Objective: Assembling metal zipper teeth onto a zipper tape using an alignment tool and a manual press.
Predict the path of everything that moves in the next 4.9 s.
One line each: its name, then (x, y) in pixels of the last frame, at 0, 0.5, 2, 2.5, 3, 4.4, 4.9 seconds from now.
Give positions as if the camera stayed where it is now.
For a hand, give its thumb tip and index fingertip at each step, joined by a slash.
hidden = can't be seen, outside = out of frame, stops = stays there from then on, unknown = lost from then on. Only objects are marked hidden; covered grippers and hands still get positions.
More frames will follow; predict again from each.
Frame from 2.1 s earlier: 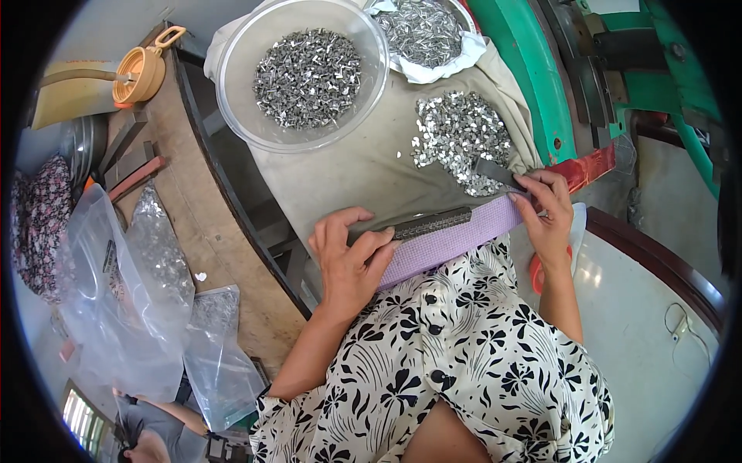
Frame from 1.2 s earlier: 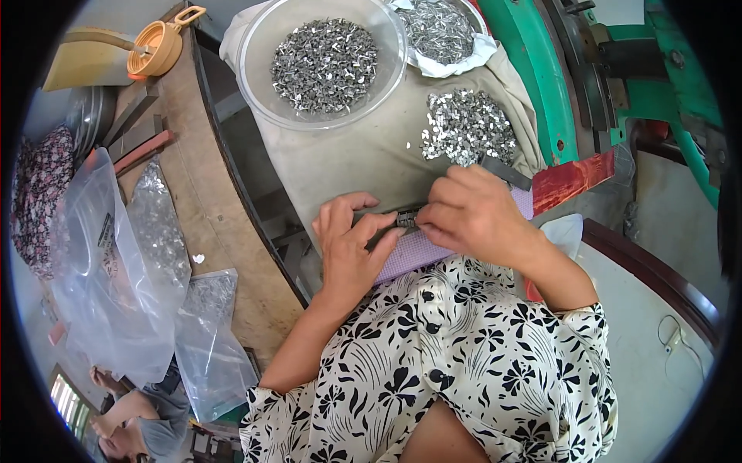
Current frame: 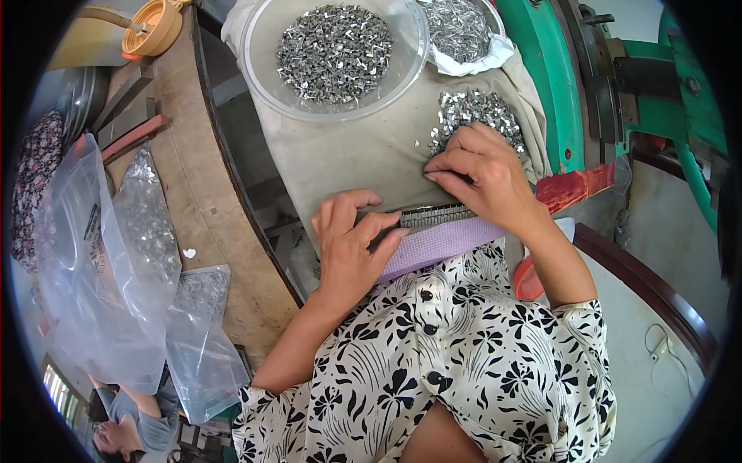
slotted metal alignment bar: (422, 216) (421, 218) (425, 219) (423, 218) (423, 217) (425, 213) (429, 238)
flat dark metal cover strip: hidden hidden (515, 180) (512, 179) (522, 187) (435, 220) (438, 232)
left hand: (398, 237)/(391, 219) (398, 237)/(392, 220) (394, 238)/(387, 222) (388, 238)/(383, 226) (388, 237)/(384, 224) (393, 226)/(380, 225) (397, 255)/(406, 232)
right hand: (438, 179)/(438, 170) (437, 179)/(443, 171) (521, 202)/(530, 182) (522, 197)/(528, 180) (528, 204)/(537, 185) (466, 222)/(469, 201) (465, 227)/(467, 215)

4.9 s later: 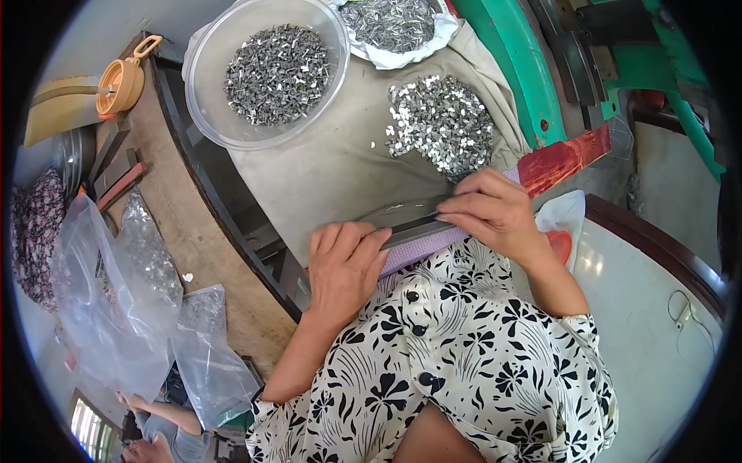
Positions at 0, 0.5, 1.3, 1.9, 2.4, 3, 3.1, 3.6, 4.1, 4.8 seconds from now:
slotted metal alignment bar: (408, 235) (406, 237) (409, 242) (418, 236) (419, 217) (401, 224) (399, 224) (421, 218) (540, 175) (606, 119)
flat dark metal cover strip: (410, 229) (406, 232) (411, 235) (419, 232) (420, 213) (400, 221) (399, 221) (424, 213) (547, 172) (610, 122)
left hand: (381, 255)/(384, 233) (380, 257)/(381, 236) (383, 263)/(384, 242) (392, 255)/(393, 234) (399, 235)/(394, 214) (398, 235)/(392, 216) (396, 234)/(392, 216) (395, 237)/(391, 217) (501, 171)/(515, 152) (591, 92)/(594, 90)
right hand: (445, 220)/(443, 207) (434, 213)/(433, 205) (439, 208)/(437, 201) (444, 202)/(451, 199) (452, 187)/(448, 179) (414, 217)/(414, 210) (414, 218)/(415, 212) (459, 221)/(454, 195) (547, 198)/(562, 179) (596, 155)/(607, 148)

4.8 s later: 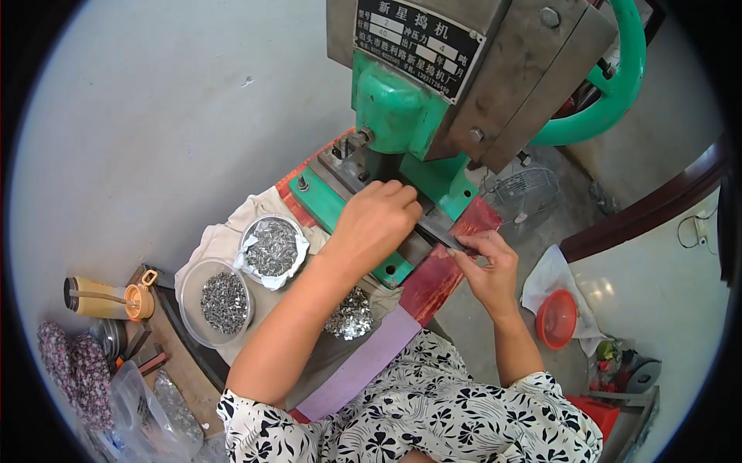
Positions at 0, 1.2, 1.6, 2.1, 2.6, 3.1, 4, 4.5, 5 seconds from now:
slotted metal alignment bar: (429, 228) (400, 209) (397, 203) (396, 203) (402, 212) (402, 212) (396, 195) stops
flat dark metal cover strip: (434, 227) (403, 205) (399, 200) (398, 199) (405, 208) (405, 208) (398, 192) stops
green press handwheel: (597, 87) (597, 87) (597, 87) (597, 87) (597, 87) (595, 96) (626, 112) (568, 128) (561, 114)
left hand: (402, 222)/(406, 217) (399, 244)/(408, 214) (402, 244)/(411, 214) (403, 242)/(412, 215) (402, 243)/(365, 194) (406, 240)/(361, 191) (403, 216)/(360, 171) (403, 215)/(359, 175) unknown
right hand: (454, 252)/(460, 239) (431, 215)/(427, 203) (418, 191)/(414, 181) (418, 186)/(412, 178) (545, 171)/(552, 155) (613, 117)/(590, 104) (651, 31)/(646, 29) unknown

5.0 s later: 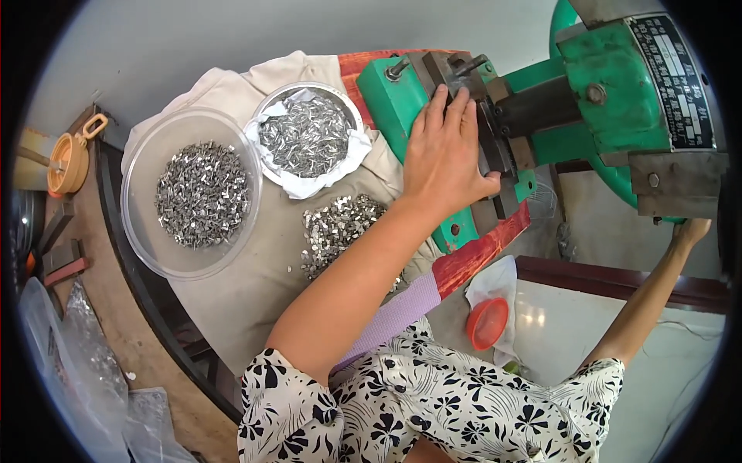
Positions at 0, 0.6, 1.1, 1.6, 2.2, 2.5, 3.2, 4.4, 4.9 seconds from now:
slotted metal alignment bar: (484, 145) (483, 143) (488, 148) (479, 146) (482, 148) (484, 149) (486, 177) (501, 171) (502, 177)
flat dark metal cover strip: (488, 144) (487, 141) (491, 147) (483, 145) (486, 146) (487, 148) (492, 176) (505, 170) (507, 176)
green press handwheel: (620, 174) (603, 179) (606, 183) (637, 199) (669, 220) (690, 221) (690, 209) (635, 197) (635, 197)
right hand: (703, 198)/(700, 192) (721, 207)/(722, 202) (680, 207)/(681, 196) (679, 207)/(676, 193) (709, 194)/(707, 185) (683, 209)/(681, 194) (712, 190)/(702, 183) (513, 162)/(504, 168) (519, 188)/(514, 185)

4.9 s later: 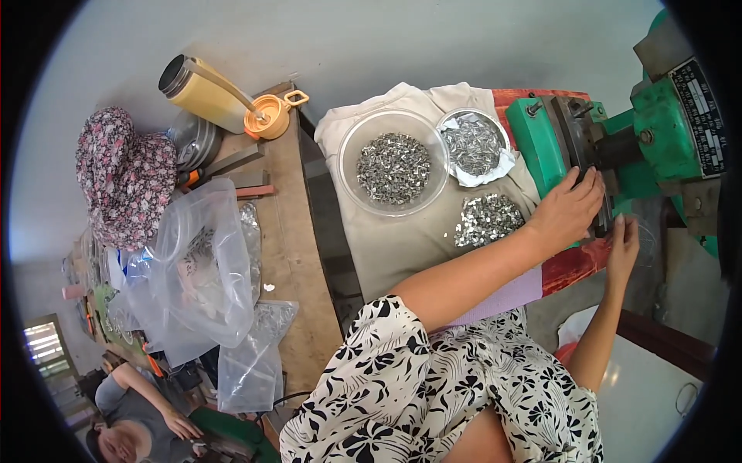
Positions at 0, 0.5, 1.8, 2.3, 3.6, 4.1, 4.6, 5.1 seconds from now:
slotted metal alignment bar: (603, 203) (608, 235) (450, 178) (471, 283) (460, 279) stops
flat dark metal cover strip: (606, 203) (611, 239) (541, 254) (540, 272) (537, 259) stops
left hand: (581, 232)/(598, 185) (594, 257)/(603, 231) (433, 213)/(438, 195) (453, 301)/(442, 298) (436, 271)/(433, 269) (431, 274)/(430, 267) (427, 272)/(424, 266) (427, 279)/(426, 273)
right hand: (616, 216)/(614, 213) (607, 264)/(606, 261) (534, 258)/(534, 255) (550, 269)/(554, 265) (487, 270)/(490, 263) (481, 266)/(486, 261) (449, 281)/(452, 272) (460, 280)/(459, 272)

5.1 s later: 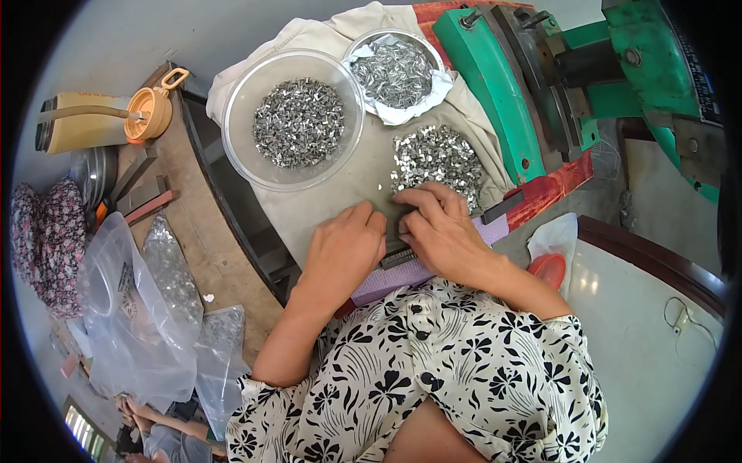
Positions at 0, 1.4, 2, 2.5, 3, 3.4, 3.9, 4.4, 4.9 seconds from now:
slotted metal alignment bar: (401, 256) (401, 256) (401, 256) (405, 254) (413, 252) (411, 252) (412, 251) (418, 251) (409, 255)
left hand: (374, 238)/(370, 232) (385, 204)/(387, 194) (379, 199)/(369, 191) (373, 188)/(368, 183) (383, 245)/(379, 238) (379, 273)/(380, 265) (386, 275)/(383, 262) (402, 268)/(399, 256) (389, 274)/(384, 261)
right hand: (411, 232)/(408, 223) (429, 205)/(418, 190) (419, 224)/(417, 218) (412, 262)/(410, 255) (419, 216)/(405, 201) (434, 220)/(431, 212) (408, 204)/(406, 197) (411, 224)/(411, 217) (409, 224)/(410, 218)

